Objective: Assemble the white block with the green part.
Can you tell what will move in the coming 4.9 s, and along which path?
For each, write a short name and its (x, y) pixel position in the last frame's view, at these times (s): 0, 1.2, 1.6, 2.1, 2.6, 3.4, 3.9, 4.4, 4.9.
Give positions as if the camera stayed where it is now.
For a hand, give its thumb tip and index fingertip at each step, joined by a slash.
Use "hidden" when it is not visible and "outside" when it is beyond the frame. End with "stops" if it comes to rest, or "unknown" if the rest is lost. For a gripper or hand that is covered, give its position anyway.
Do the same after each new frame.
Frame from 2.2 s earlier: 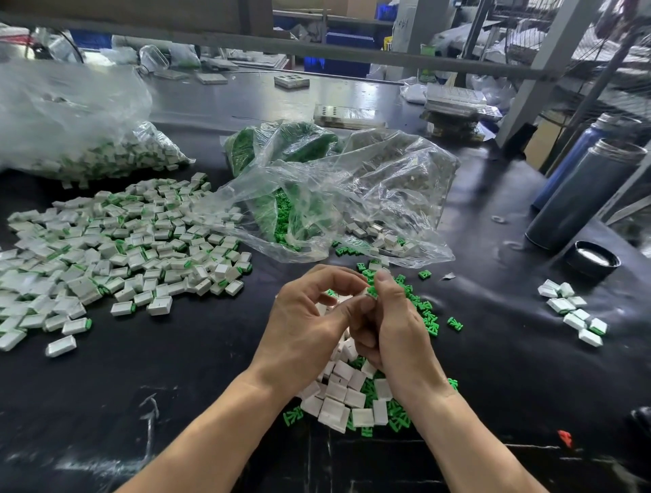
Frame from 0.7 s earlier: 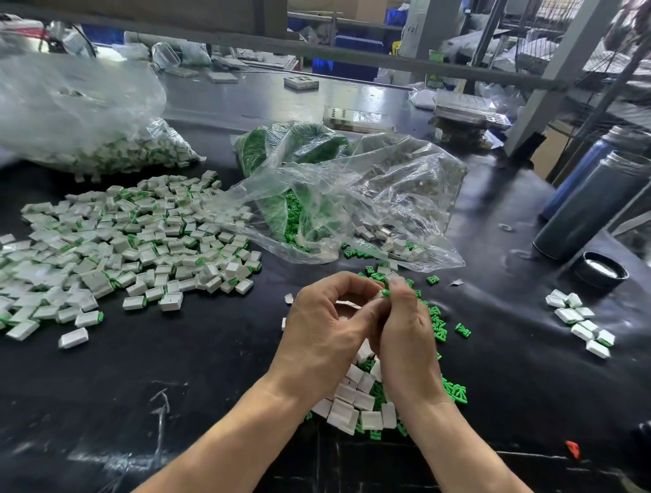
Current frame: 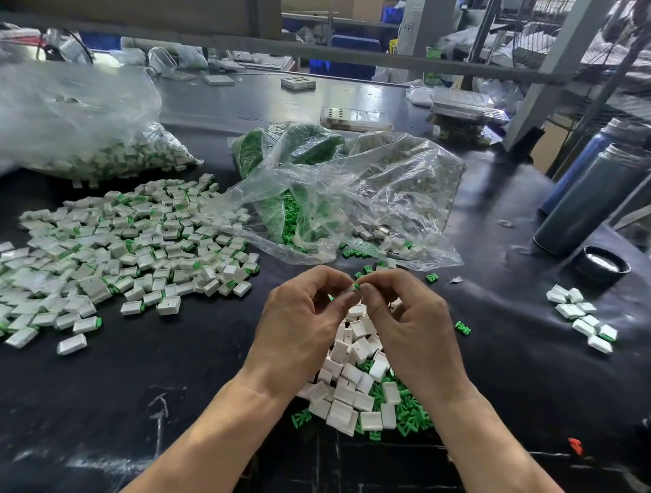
white block: hidden (322, 305) (319, 304) (325, 308) (332, 286) (333, 284) (337, 278) (354, 292) (354, 289)
green plastic part: hidden hidden hidden hidden hidden (395, 333) (388, 289) (367, 289) (367, 288)
left hand: (358, 293)/(357, 287) (332, 307)/(323, 293) (325, 301)/(322, 300) (331, 314)/(324, 312) (339, 294)/(340, 269) (342, 284)/(332, 275) (346, 286)/(345, 269) (366, 304)/(360, 284) (362, 297)/(362, 284)
right hand: (362, 291)/(360, 286) (392, 315)/(398, 316) (396, 314)/(402, 314) (397, 320)/(397, 324) (399, 324)/(411, 329) (390, 334)/(390, 329) (386, 291)/(385, 282) (370, 294)/(372, 287) (373, 292)/(370, 285)

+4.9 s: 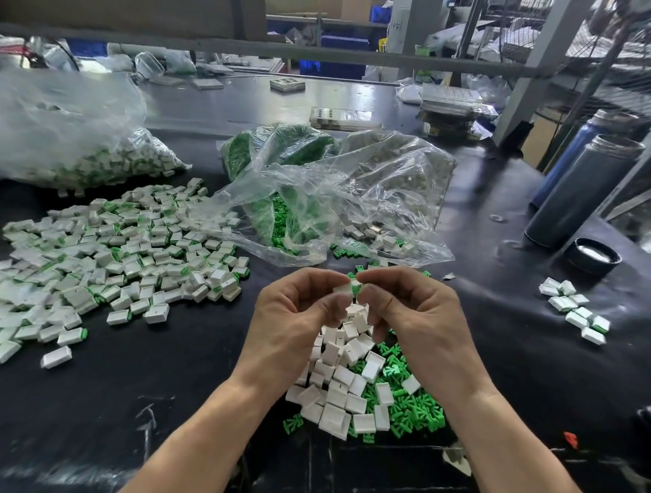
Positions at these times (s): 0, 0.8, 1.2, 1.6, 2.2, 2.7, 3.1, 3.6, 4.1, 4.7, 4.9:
white block: (343, 290) (351, 290) (351, 287) (365, 291) (371, 294) (380, 298) (379, 296) (377, 294) (276, 278) (225, 271) hidden
green plastic part: (356, 289) (359, 289) (357, 285) (371, 290) (378, 292) (386, 295) (384, 295) (382, 292) (280, 276) hidden hidden
left hand: (351, 297)/(351, 284) (356, 296)/(355, 291) (357, 295)/(356, 289) (369, 297)/(369, 294) (373, 301)/(369, 302) (386, 302)/(383, 305) (385, 302)/(383, 305) (382, 298)/(382, 300) (280, 277)/(280, 277) (228, 267)/(228, 264) (228, 269)/(219, 255)
right hand: (362, 293)/(359, 285) (363, 285)/(362, 291) (363, 287)/(355, 288) (381, 264)/(342, 319) (382, 270)/(356, 314) (383, 281)/(346, 298) (383, 284)/(345, 297) (388, 271)/(349, 306) (386, 273)/(389, 323) (386, 289)/(391, 313) (382, 308)/(382, 315)

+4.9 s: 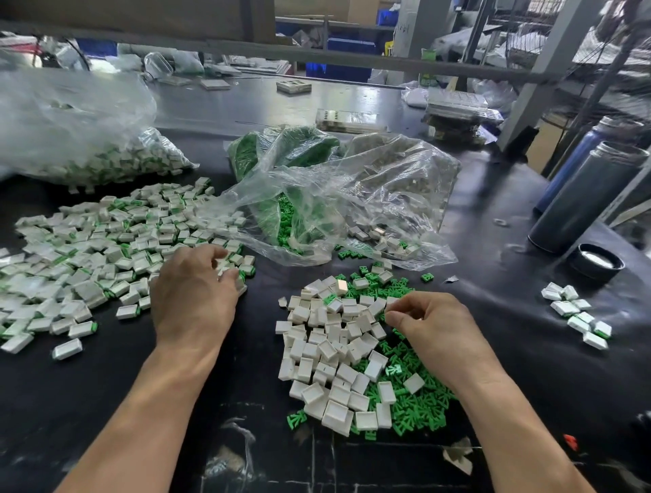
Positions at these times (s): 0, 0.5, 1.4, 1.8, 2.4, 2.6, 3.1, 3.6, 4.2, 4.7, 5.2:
white block: hidden (304, 309) (342, 298) (355, 296) (355, 296) (354, 298) (349, 292) (349, 291) (346, 292) stops
green plastic part: hidden hidden (385, 291) (372, 291) (368, 288) (373, 282) (361, 287) (358, 287) (354, 291) stops
left hand: (235, 267)/(226, 253) (307, 313)/(304, 306) (348, 303)/(342, 302) (360, 298)/(356, 302) (360, 303)/(358, 290) (362, 304)/(357, 288) (362, 301)/(358, 288) (353, 300)/(363, 282) (351, 299)/(355, 287) (345, 298)/(350, 290) (343, 300)/(351, 295)
right hand: (386, 308)/(386, 315) (390, 326)/(399, 328) (386, 289)/(383, 297) (376, 288)/(377, 282) (372, 288)/(371, 285) (376, 283)/(375, 282) (369, 288)/(367, 286) (362, 292)/(363, 287) (356, 296)/(359, 288) stops

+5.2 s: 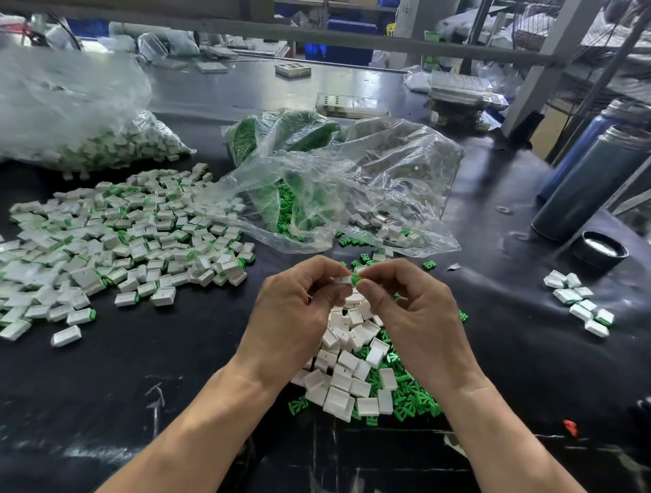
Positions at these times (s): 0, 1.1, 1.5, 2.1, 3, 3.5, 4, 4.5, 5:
white block: (344, 280) (347, 289) (351, 284) (377, 286) (377, 289) (373, 288) (373, 286) (356, 273) hidden
green plastic part: (355, 278) (354, 288) (357, 283) (384, 284) (380, 285) (376, 284) (377, 283) (359, 271) hidden
left hand: (345, 287)/(353, 282) (344, 287)/(352, 285) (345, 288)/(355, 282) (382, 295)/(382, 288) (383, 296)/(384, 291) (381, 293)/(382, 287) (378, 290)/(380, 286) (360, 280)/(357, 273) (267, 268)/(267, 264)
right hand: (358, 285)/(359, 280) (357, 294)/(360, 292) (364, 290)/(361, 288) (388, 255)/(364, 308) (388, 269)/(348, 291) (386, 267)/(347, 293) (384, 263)/(350, 299) (376, 260)/(366, 286) (376, 267)/(373, 291)

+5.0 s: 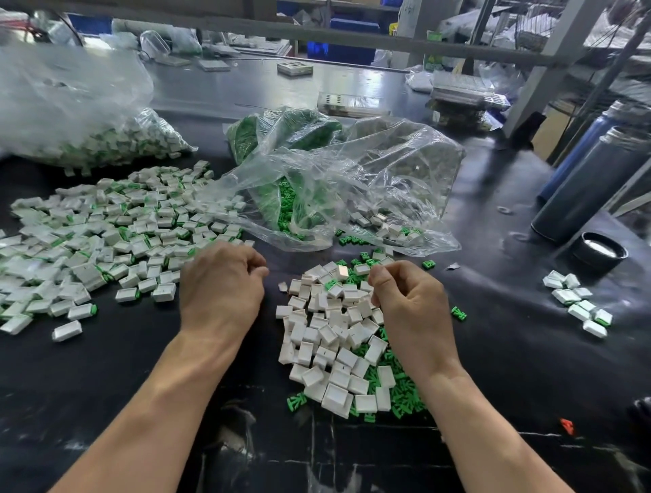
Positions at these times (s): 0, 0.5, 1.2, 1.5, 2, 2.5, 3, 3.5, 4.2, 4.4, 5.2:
white block: hidden (293, 286) (296, 286) (298, 281) (305, 269) (338, 271) (338, 270) (342, 271) (344, 276) (343, 275) (352, 277)
green plastic part: hidden hidden hidden hidden (380, 276) (361, 274) (363, 270) (358, 273) (357, 277) (355, 276) (361, 275)
left hand: (267, 265)/(267, 261) (284, 273)/(297, 266) (297, 280)/(297, 276) (297, 278)/(299, 270) (304, 265)/(306, 261) (344, 278)/(349, 262) (335, 265)/(339, 259) (345, 270)/(348, 265) (348, 274)/(348, 268) (346, 273)/(343, 267) (356, 281)/(350, 272)
right hand: (375, 265)/(372, 289) (391, 267)/(389, 286) (388, 301)/(393, 299) (388, 298)/(396, 298) (377, 276)/(381, 271) (357, 283)/(358, 258) (360, 277)/(360, 254) (358, 280)/(360, 264) (363, 280)/(360, 269) (359, 282)/(357, 270) (367, 275)/(363, 273)

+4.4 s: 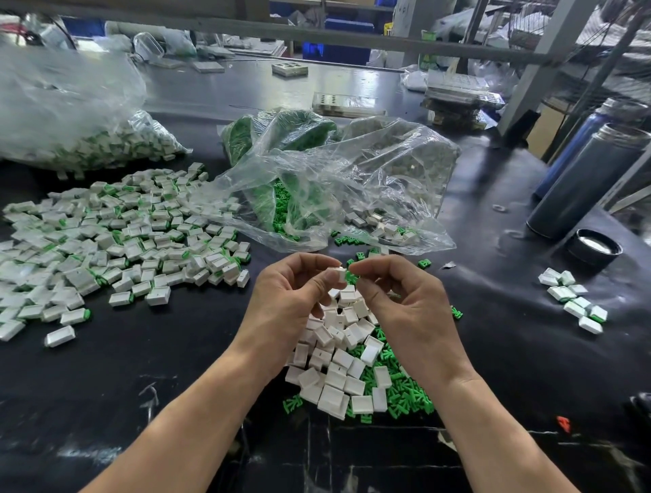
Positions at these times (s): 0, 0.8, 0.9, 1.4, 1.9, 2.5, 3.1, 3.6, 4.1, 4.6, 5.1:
white block: (338, 275) (346, 278) (347, 276) (343, 273) (342, 282) (341, 288) (345, 290) (350, 276) (374, 288) (372, 287) (369, 284)
green plastic part: (350, 276) (356, 276) (356, 275) (352, 271) (348, 280) (346, 285) (350, 286) (356, 274) (379, 286) (376, 284) (373, 281)
left hand: (340, 274)/(338, 267) (350, 281)/(345, 273) (350, 281)/(346, 273) (348, 276)/(346, 269) (343, 288)/(346, 280) (332, 294)/(347, 285) (342, 295)/(349, 289) (353, 276)/(352, 270) (376, 292)/(379, 285) stops
right hand: (354, 282)/(351, 270) (362, 275)/(358, 273) (362, 272)/(357, 277) (356, 275)/(355, 277) (351, 287)/(353, 286) (348, 290)/(348, 288) (350, 291)/(349, 293) (374, 258)/(355, 278) (379, 260)/(342, 287) (383, 268)/(347, 294) (384, 266)/(340, 278)

